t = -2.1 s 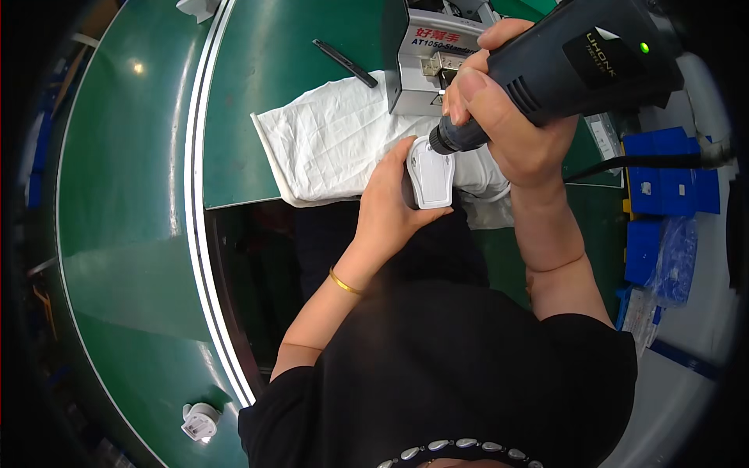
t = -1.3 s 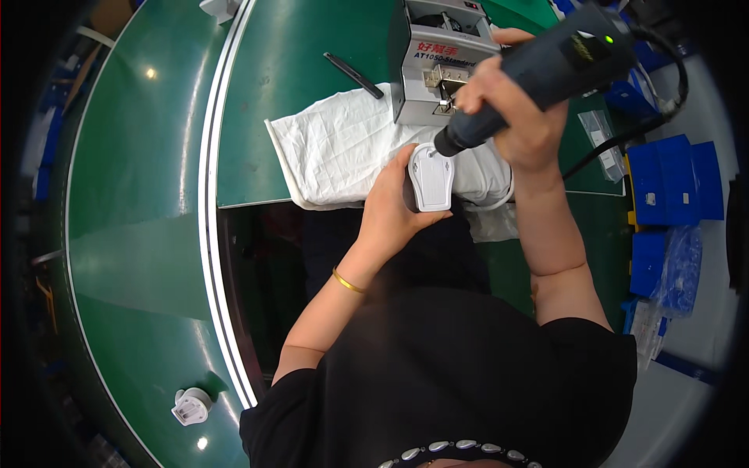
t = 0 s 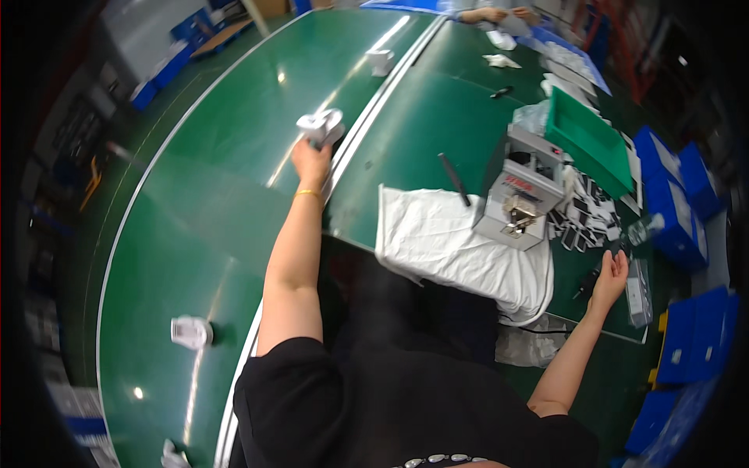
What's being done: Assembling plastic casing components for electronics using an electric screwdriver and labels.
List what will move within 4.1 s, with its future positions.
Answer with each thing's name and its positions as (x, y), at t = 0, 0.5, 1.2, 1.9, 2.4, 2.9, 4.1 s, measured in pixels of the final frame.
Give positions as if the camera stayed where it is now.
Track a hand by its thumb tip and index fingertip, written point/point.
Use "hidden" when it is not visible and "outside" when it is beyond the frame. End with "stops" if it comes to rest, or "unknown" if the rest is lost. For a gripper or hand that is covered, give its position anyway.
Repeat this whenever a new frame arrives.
white plastic casing: (321, 126) (345, 105) stops
white plastic casing: (191, 332) (191, 332) (495, 268) (508, 290) stops
white battery cover: hidden hidden hidden hidden (576, 242) (503, 297) (486, 305)
left hand: (329, 144)/(310, 138) (204, 302)/(176, 295) (454, 270)/(454, 242) (489, 319)/(479, 288) (487, 320)/(474, 286) (486, 322)/(476, 288) (480, 301)/(475, 266)
right hand: (608, 252)/(619, 252) (545, 235)/(547, 219) (450, 287)/(495, 243) (567, 229)/(572, 230) (574, 243)/(581, 230) (509, 289)/(515, 274) (493, 297)/(515, 257)

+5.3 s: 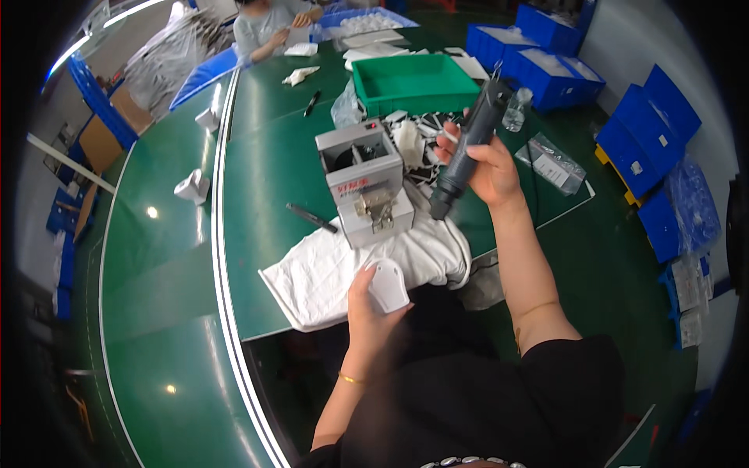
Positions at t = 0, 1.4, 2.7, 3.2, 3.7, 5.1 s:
dark electric screwdriver: (470, 146) (366, 159) (355, 219) (436, 187) (503, 176) (493, 180)
white plastic casing: (386, 285) (383, 288) hidden (383, 288) (354, 297) (191, 243)
left hand: (404, 304)/(368, 269) (411, 309)/(396, 278) unknown
right hand: (472, 151)/(463, 115) (359, 163)/(354, 130) (361, 226)/(357, 196) (437, 164)/(434, 139) (493, 162)/(500, 158) (377, 270)/(370, 256)

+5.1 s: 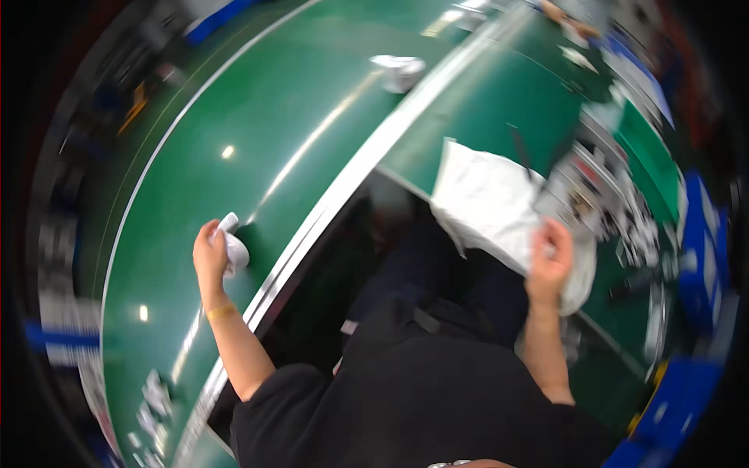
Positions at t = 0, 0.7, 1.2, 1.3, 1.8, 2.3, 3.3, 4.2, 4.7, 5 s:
dark electric screwdriver: (641, 281) (641, 281) (641, 281) (641, 281) (641, 281) (641, 281) (641, 281) (664, 214) (626, 173) (648, 208)
white plastic casing: (232, 246) (525, 278) (528, 258) (528, 259) (527, 259) (525, 261) (532, 261) stops
white battery cover: hidden hidden (602, 212) (601, 216) (568, 254) (526, 266) stops
left hand: (219, 232)/(216, 221) (515, 319)/(536, 240) (517, 293)/(529, 212) (517, 294)/(530, 211) (519, 294)/(527, 210) (521, 292)/(531, 213) (521, 300)/(531, 216) (521, 292)/(531, 214) stops
right hand: (535, 234)/(543, 220) (547, 272)/(544, 256) (596, 212)/(606, 211) (598, 216)/(609, 213) (580, 251)/(586, 232) (535, 263)/(543, 244) (558, 262)/(570, 243) (664, 210)/(673, 185) (618, 150)/(635, 141) (632, 179)/(635, 172)

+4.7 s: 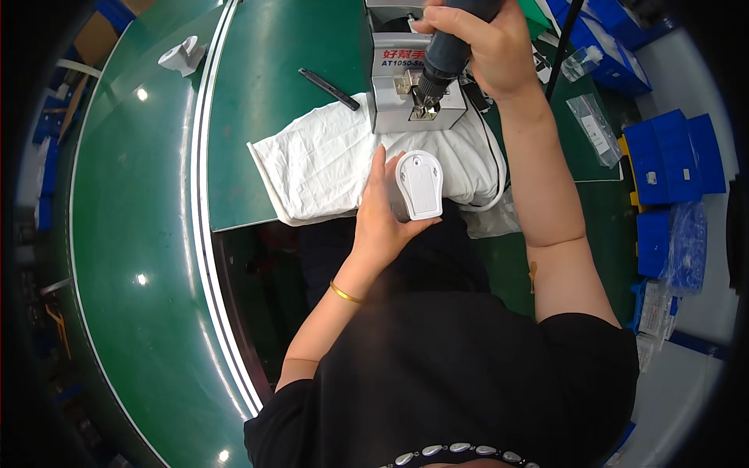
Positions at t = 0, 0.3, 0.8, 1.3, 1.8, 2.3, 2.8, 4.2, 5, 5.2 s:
dark electric screwdriver: (459, 29) (521, 55) (523, 79) (514, 74) (503, 67) (492, 54) (492, 63) (472, 56) (470, 61) (485, 63)
left hand: (433, 220)/(380, 147) (432, 219)/(375, 147) (434, 219)/(379, 147) (435, 218)/(387, 151) (432, 217)/(398, 157) (432, 215)/(401, 155) (432, 215)/(401, 156) (441, 169)/(406, 120) (430, 217)/(392, 143) (431, 217)/(389, 143)
right hand: (427, 10)/outside (471, 36)/(472, 21) (446, 93)/(455, 44) (436, 95)/(444, 48) (433, 89)/(442, 40) (436, 71)/(434, 36) (583, 92)/(429, 43) (526, 78)/(414, 39) (547, 49)/(419, 26) (451, 75)/(422, 55)

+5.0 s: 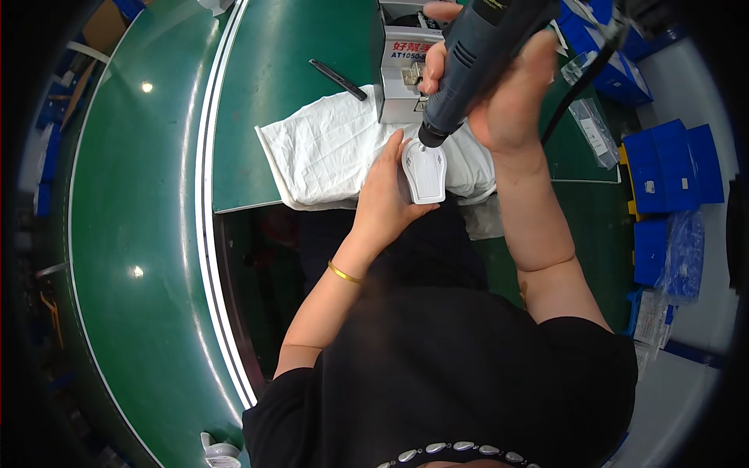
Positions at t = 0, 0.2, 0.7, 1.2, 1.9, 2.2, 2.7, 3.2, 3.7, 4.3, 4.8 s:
dark electric screwdriver: (477, 49) (491, 53) (495, 58) (583, 70) (508, 107) (508, 110) (515, 115) (533, 124) (555, 108) (551, 115) (551, 115)
white battery cover: (426, 175) (425, 176) (426, 175) (425, 175) (435, 172) (435, 172) (435, 172) (435, 172) (422, 176) (413, 178) (411, 178)
small white wiping cloth: hidden hidden hidden (481, 47) (481, 47) (481, 47) (481, 47) (481, 47) (481, 47) (486, 35) (533, 61)
left hand: (432, 206)/(398, 132) (433, 207)/(395, 132) (432, 206)/(395, 132) (432, 205)/(400, 135) (443, 216)/(410, 137) (450, 219)/(423, 162) (451, 221)/(424, 171) (446, 223)/(401, 146) (440, 204)/(398, 139) (431, 204)/(387, 150) (428, 203)/(384, 148)
right hand: (545, 35)/(432, 17) (461, 56)/(433, 43) (473, 60)/(432, 35) (605, 47)/(572, 42) (498, 76)/(468, 77) (494, 79)/(464, 79) (495, 80)/(463, 78) (530, 79)/(500, 75) (547, 91)/(551, 96) (464, 61)/(470, 52) (511, 56)/(518, 57)

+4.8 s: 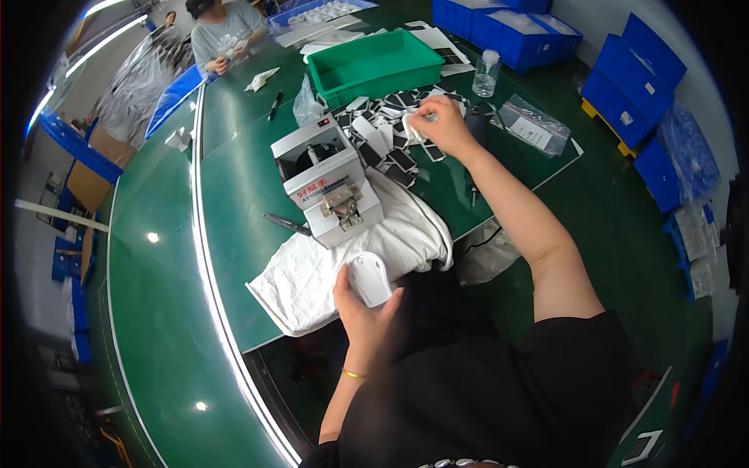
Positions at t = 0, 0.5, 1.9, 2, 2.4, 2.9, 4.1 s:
small white wiping cloth: (414, 126) (495, 56) (478, 68) (425, 140) (369, 258) (381, 258) (402, 256)
left hand: (398, 292)/(341, 267) (392, 299)/(340, 276) (385, 309)/(361, 271) (390, 310)/(361, 276) (392, 303)/(359, 274) stops
right hand: (411, 121)/(419, 116) (496, 57)/(498, 53) (489, 63)/(482, 54) (456, 127)/(439, 117) (400, 262)/(380, 262) (411, 259)/(394, 259) (419, 237)/(405, 236)

